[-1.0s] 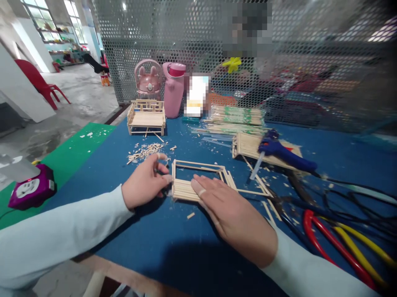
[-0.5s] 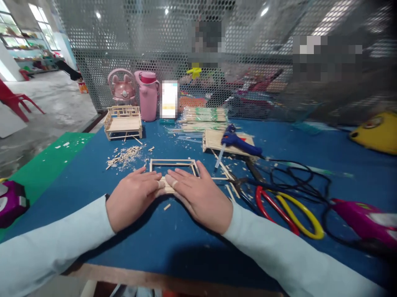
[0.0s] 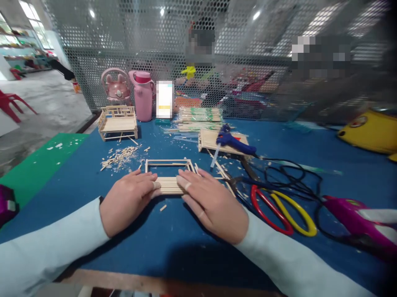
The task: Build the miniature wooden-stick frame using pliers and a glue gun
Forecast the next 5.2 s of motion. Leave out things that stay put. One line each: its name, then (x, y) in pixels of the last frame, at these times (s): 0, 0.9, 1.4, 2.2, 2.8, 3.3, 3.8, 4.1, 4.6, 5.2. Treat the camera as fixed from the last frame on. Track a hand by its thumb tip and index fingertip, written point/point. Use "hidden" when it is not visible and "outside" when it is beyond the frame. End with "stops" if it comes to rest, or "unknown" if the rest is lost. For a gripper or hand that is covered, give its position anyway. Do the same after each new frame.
blue-handled cutting pliers: (241, 185) (241, 185) (241, 185) (241, 185) (241, 185) (240, 187) (263, 180) (283, 166) (308, 167) (230, 191)
wooden stick: (171, 178) (172, 176) (210, 176) (191, 177) (196, 174) (199, 168) (206, 165) (246, 219) (229, 176) (209, 163)
left hand: (162, 190)/(162, 188) (156, 196)/(148, 169) (175, 189)/(180, 159) (173, 189)/(181, 166) (195, 177)/(187, 188) (186, 173)/(179, 187) (193, 172)/(186, 191) (224, 217)/(216, 232) (217, 188)/(213, 207) (198, 175)/(185, 197)
right hand: (189, 192)/(178, 180) (192, 189)/(173, 182) (192, 192)/(177, 177) (201, 175)/(199, 180) (202, 180)/(195, 180) (235, 192)/(245, 200) (278, 187)/(274, 190) (344, 200)/(321, 204) (267, 223)/(245, 150) (246, 226)/(216, 177)

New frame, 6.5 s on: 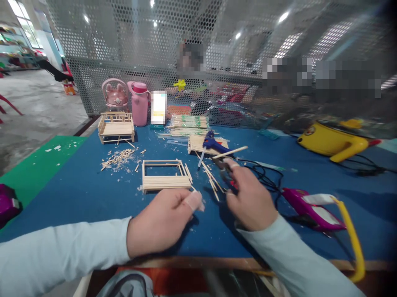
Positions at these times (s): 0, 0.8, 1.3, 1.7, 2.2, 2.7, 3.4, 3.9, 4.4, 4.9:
rectangular wooden-stick frame: (165, 177) (165, 177) (165, 177) (165, 177) (165, 177) (164, 169) (167, 170) (165, 163) (169, 166) (170, 168)
blue-handled cutting pliers: (225, 169) (213, 165) (206, 163) stops
wooden stick: (196, 192) (190, 181) (187, 175) (176, 174) (165, 172) (165, 174) (165, 175) (168, 172) (166, 175) (166, 177)
left hand: (194, 186)/(196, 208) (182, 174)/(196, 160) (175, 178)/(187, 168) (179, 179)/(194, 162) (142, 164)/(141, 161) (148, 171)/(145, 165) (149, 170)/(146, 165) (150, 168)/(146, 165) (153, 165)/(146, 165) (155, 166)/(147, 165)
right hand: (229, 190)/(219, 163) (200, 179)/(194, 174) (242, 214)/(239, 212) (198, 177)/(190, 180) (185, 168)/(182, 171) (185, 172)/(178, 173) (188, 182)/(181, 173) (189, 182)/(183, 168) (183, 186)/(180, 176) (184, 176)/(182, 185)

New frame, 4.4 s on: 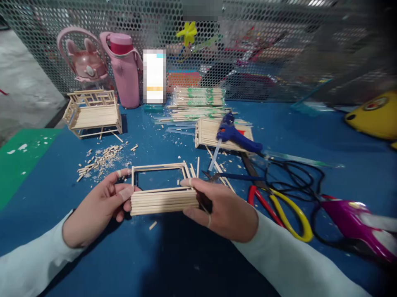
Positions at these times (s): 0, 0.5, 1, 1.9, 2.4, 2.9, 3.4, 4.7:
rectangular wooden-stick frame: (163, 191) (164, 195) (157, 192) (153, 196) (158, 197) (156, 197) (158, 197) (161, 197)
wooden stick: (161, 190) (162, 194) (158, 189) (152, 184) (199, 157) (157, 191) (155, 195) (163, 196)
left hand: (141, 184)/(135, 173) (143, 185)/(137, 174) (137, 183)/(136, 173) (132, 181)/(136, 173) (140, 190)/(138, 172) (137, 184)/(138, 175) (141, 188)/(136, 176) (139, 190)/(134, 179)
right hand: (186, 206)/(181, 187) (188, 192)/(184, 201) (180, 185)/(188, 199) (162, 186)/(170, 193) (205, 170)/(204, 173) (179, 194)/(175, 194) (175, 196)/(171, 201) (196, 212)/(192, 197)

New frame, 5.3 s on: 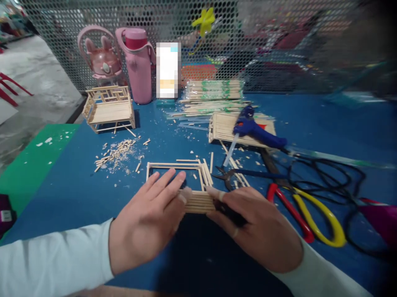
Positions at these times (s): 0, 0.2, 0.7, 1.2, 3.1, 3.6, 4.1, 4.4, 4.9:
blue hot glue gun: (256, 130) (256, 130) (256, 130) (250, 128) hidden (280, 183) (217, 173) (185, 167) (188, 169)
wooden stick: (197, 192) (196, 193) (199, 194) hidden (144, 167) (144, 165) (129, 152) (134, 153) (136, 153)
left hand: (175, 211)/(186, 198) (181, 214)/(195, 198) (180, 215)/(196, 199) (182, 212)/(195, 199) (143, 175)/(143, 171) (141, 173)/(143, 170) (129, 164)/(127, 155) (132, 165)/(128, 156) (133, 166)/(130, 157)
right hand: (210, 207)/(207, 196) (210, 208)/(207, 192) (210, 210)/(215, 201) (263, 142)/(256, 126) unknown

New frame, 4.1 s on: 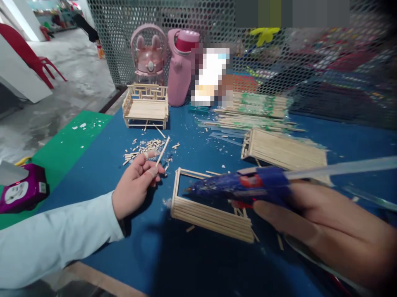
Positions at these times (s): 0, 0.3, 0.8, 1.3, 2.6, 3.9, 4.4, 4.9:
rectangular wooden-stick frame: (209, 210) (209, 210) (209, 210) (209, 210) (223, 213) (211, 209) (210, 209) (208, 207)
blue hot glue gun: (271, 202) (228, 186) (232, 189) (324, 148) (297, 155) stops
wooden stick: (162, 154) (167, 156) (168, 157) (209, 209) (234, 217) (214, 207) stops
left hand: (162, 167)/(159, 157) (165, 169)/(161, 158) (166, 170)/(162, 160) (176, 204)/(199, 208) (208, 205)/(216, 210) (176, 200)/(170, 206) (180, 205)/(180, 214) (172, 208)/(164, 192)

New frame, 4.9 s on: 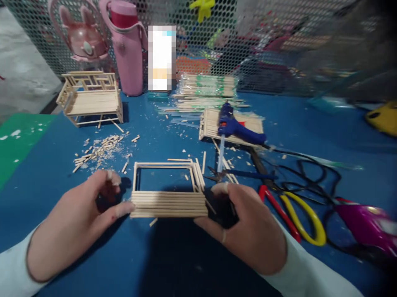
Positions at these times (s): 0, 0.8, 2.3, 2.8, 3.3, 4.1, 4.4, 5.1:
long wooden stick: hidden hidden hidden (197, 219) (195, 200) (190, 187) (195, 188) (197, 189)
left hand: (129, 204)/(120, 189) (142, 228)/(158, 198) (138, 218)/(148, 193) (126, 188)/(138, 196) (129, 189)/(133, 194) (136, 174)/(132, 166) (139, 178)/(133, 167) (137, 179)/(132, 167)
right hand: (199, 210)/(212, 196) (293, 185)/(311, 160) unknown

